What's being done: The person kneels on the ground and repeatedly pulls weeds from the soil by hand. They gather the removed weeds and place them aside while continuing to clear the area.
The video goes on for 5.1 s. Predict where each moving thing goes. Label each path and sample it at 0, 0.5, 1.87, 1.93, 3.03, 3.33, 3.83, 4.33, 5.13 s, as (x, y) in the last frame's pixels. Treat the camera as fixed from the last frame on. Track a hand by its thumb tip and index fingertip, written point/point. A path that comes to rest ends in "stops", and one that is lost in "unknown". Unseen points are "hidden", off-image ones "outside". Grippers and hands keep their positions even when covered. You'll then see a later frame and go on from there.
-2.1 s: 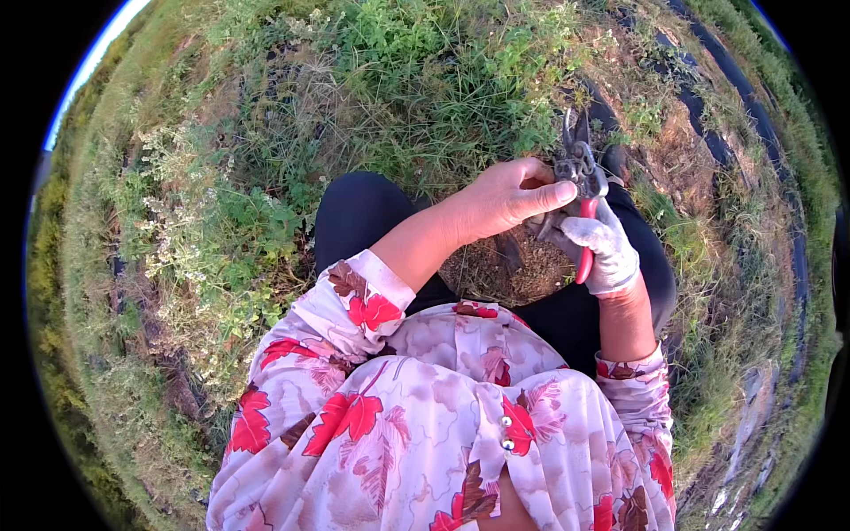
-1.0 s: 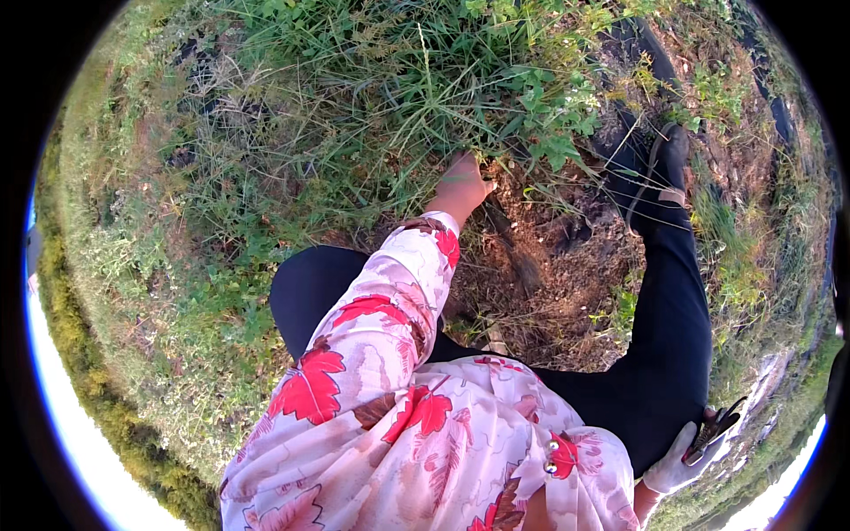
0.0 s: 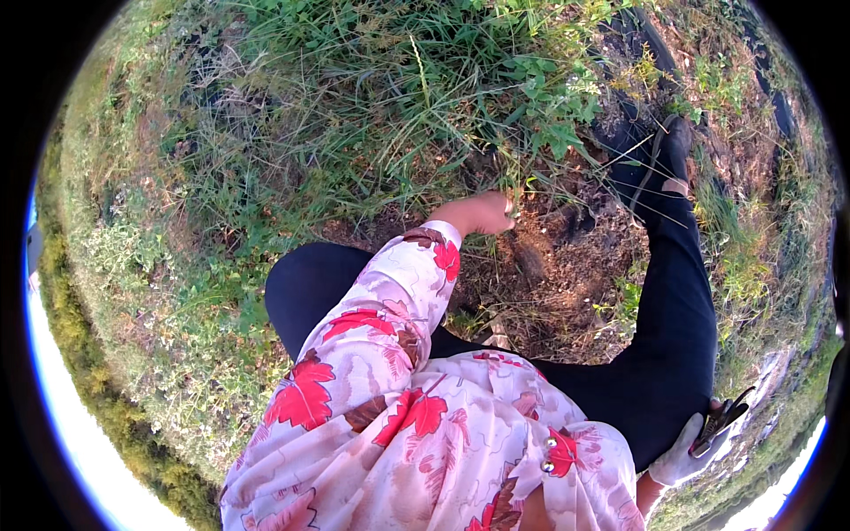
red-handled pruning shears: (717, 423) (717, 424) (717, 421) (717, 421) (721, 422) (721, 421) (718, 416) (703, 402) (707, 403)
bunch of grassy weeds: (513, 196) (497, 169) (477, 91) (479, 92) (470, 94) (470, 97) (488, 135) (420, 109) hidden
left hand: (514, 228)/(505, 214) (492, 209)/(489, 184) (477, 109)/(467, 71) (475, 105)/(461, 69) (462, 104)/(454, 100) (461, 108)/(453, 106) (475, 153)/(474, 147) (415, 135)/(399, 116) (744, 356)/(773, 308)
right hand: (701, 418)/(730, 408) (700, 420)/(726, 408) (699, 419)/(725, 407) (699, 419)/(724, 408) (700, 423)/(722, 411) (700, 423)/(724, 410) (698, 418)/(725, 405) (690, 404)/(721, 393) (692, 403)/(723, 394)

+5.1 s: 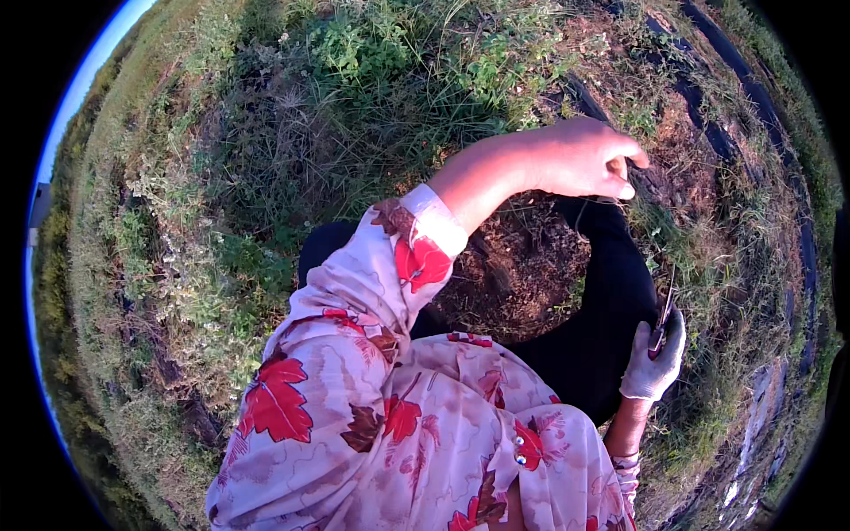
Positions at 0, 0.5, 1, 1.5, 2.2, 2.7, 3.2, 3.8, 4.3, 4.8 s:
red-handled pruning shears: (663, 323) (651, 293) (683, 318) (700, 332) (701, 326) (703, 323) (687, 312) (678, 308) (691, 323) (706, 324)
bunch of grassy weeds: hidden (327, 221) (327, 221) (334, 190) (368, 203) (366, 217) (321, 292) (324, 237) (329, 187) (364, 151)
left hand: (622, 195)/(634, 168) (295, 229)/(297, 228) (380, 262)/(377, 261) (383, 229)/(383, 232) (411, 245)/(411, 240) (410, 255)/(410, 256) (360, 310)/(358, 309) (364, 352)/(369, 353) (381, 240)/(380, 238) (409, 187)/(398, 178)
right hand: (648, 327)/(675, 308) (637, 303)/(664, 281) (665, 321)/(691, 307) (680, 336)/(703, 333) (681, 333)/(701, 331) (682, 329)/(706, 326) (671, 317)/(696, 309) (663, 312)/(688, 299) (672, 325)/(697, 317) (687, 338)/(707, 334)

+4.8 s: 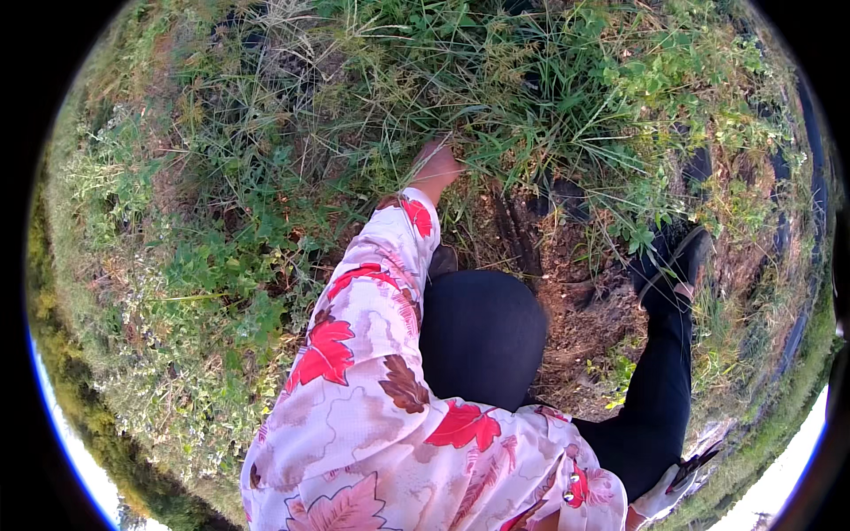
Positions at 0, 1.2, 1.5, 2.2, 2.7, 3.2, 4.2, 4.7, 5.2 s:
red-handled pruning shears: (695, 463) (691, 469) (696, 461) (689, 460) (688, 457) (687, 458) (679, 470) (674, 465) (672, 459)
bunch of grassy weeds: (441, 143) (455, 142) (441, 150) (354, 204) (318, 274) (346, 300) (529, 113) (487, 173) (606, 87)
left hand: (467, 163)/(454, 142) (453, 161)/(450, 153) (439, 164)/(437, 161) (343, 181)/(345, 201) (301, 247)/(307, 256) (345, 305)/(339, 300) (526, 136)/(519, 118) (464, 195)/(457, 178) (417, 54)/outside
right hand: (678, 469)/(691, 466) (676, 471)/(690, 468) (676, 470)/(691, 465) (673, 461)/(689, 457) (674, 458)/(689, 453) (674, 459)/(693, 453) (665, 471)/(680, 465) (659, 466)/(681, 460) (660, 462)/(683, 460)

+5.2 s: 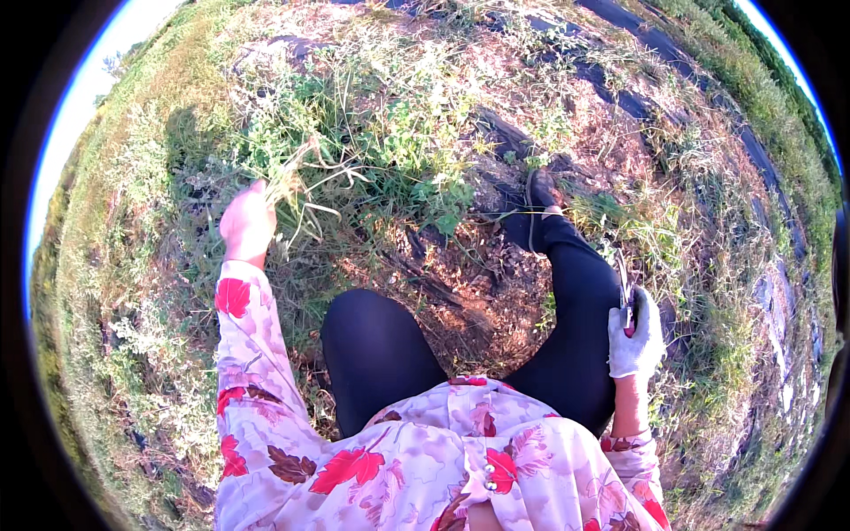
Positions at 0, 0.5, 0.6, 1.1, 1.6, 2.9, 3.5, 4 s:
red-handled pruning shears: (627, 299) (624, 302) (623, 302) (583, 261) (499, 192) (508, 252) (462, 222) (483, 212)
left hand: (266, 206)/(260, 190) (627, 320)/(629, 302) (515, 286)/(513, 265) (311, 326)/(302, 312) (325, 327)/(311, 306) (317, 377)/(316, 370) (281, 396)/(276, 390) (305, 377)/(293, 378)
right hand: (619, 311)/(639, 288) (621, 313)/(641, 296) (616, 311)/(636, 285) (580, 281)/(596, 252) (497, 215)/(493, 162) (505, 255)/(499, 223) (461, 229)/(453, 201) (483, 222)/(477, 195)

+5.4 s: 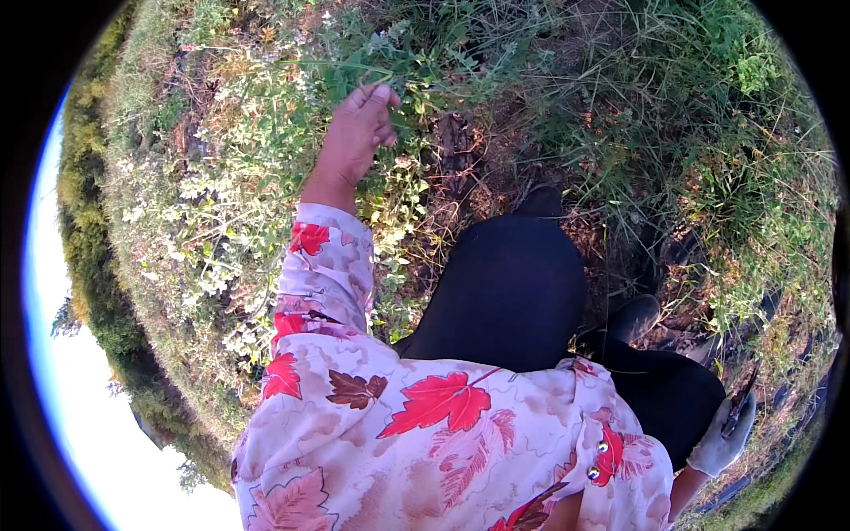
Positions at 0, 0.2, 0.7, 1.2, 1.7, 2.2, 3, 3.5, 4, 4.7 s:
red-handled pruning shears: (740, 401) (740, 405) (738, 413) (737, 413) (735, 413) (732, 413) (735, 417) (735, 412) (728, 412) (735, 402)
bunch of long grass and weeds: (389, 82) (434, 159) (461, 184) (469, 166) (467, 141) outside (487, 127) (480, 120) outside (464, 57)
left hand: (388, 94)/(394, 105) (441, 178)/(439, 175) (460, 187)/(448, 187) (475, 168)/(460, 170) (468, 133)/(470, 143) unknown

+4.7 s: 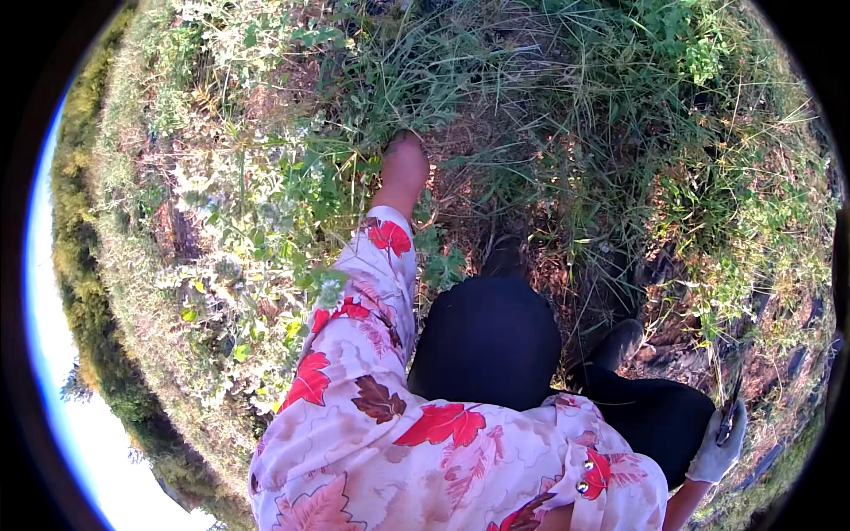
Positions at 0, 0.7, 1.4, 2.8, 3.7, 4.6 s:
red-handled pruning shears: (728, 413) (728, 408) (713, 426) (680, 450) (684, 452) (735, 399)
bunch of long grass and weeds: (409, 122) (411, 166) (372, 216) hidden hidden hidden
left hand: (421, 153)/(415, 134) (408, 193)/(400, 194) (369, 261)/(360, 267) unknown
right hand: (721, 417)/(739, 403) (719, 417)/(738, 401) (707, 435)/(727, 425) (672, 454)/(698, 445) (682, 444)/(680, 446) (711, 417)/(728, 393)

